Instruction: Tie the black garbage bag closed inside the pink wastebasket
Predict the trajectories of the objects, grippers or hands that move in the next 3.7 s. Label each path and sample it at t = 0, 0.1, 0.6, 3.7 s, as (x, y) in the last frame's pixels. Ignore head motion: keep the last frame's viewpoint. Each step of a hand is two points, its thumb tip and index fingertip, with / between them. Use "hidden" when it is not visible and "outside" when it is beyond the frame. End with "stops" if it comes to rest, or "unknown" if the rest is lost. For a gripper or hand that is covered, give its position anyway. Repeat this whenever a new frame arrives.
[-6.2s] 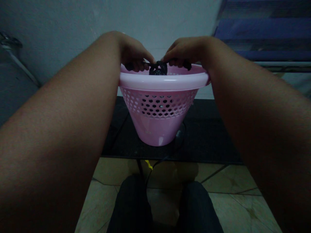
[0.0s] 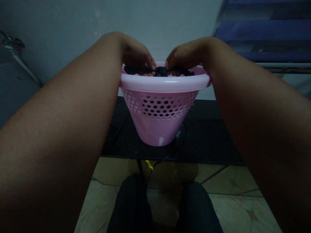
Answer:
left hand: (153, 71)/(157, 75) (153, 71)/(156, 74) (155, 67)/(150, 70) (155, 68)/(159, 68)
right hand: (168, 73)/(165, 73) (168, 73)/(168, 71) (165, 66)/(168, 68) (162, 65)/(170, 68)

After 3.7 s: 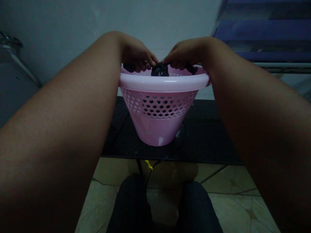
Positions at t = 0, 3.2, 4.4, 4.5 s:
left hand: (155, 68)/(158, 68) (153, 64)/(147, 68) (156, 62)/(146, 65) (157, 62)/(147, 65)
right hand: (162, 64)/(169, 68) (164, 62)/(169, 67) (165, 61)/(172, 65) (167, 61)/(174, 64)

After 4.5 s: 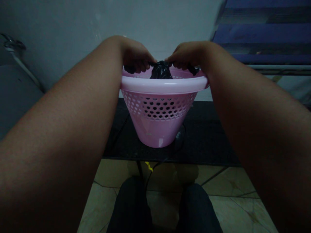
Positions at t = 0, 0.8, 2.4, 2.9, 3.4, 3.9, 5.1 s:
left hand: (157, 64)/(147, 68) (155, 63)/(147, 68) (155, 69)/(150, 73) (154, 71)/(152, 74) (154, 70)/(149, 70) (157, 65)/(151, 69) (158, 61)/(151, 67)
right hand: (167, 64)/(173, 66) (167, 64)/(175, 67) (164, 71)/(164, 73) (164, 69)/(166, 70) (163, 66)/(167, 69) (163, 63)/(170, 67) (161, 63)/(169, 64)

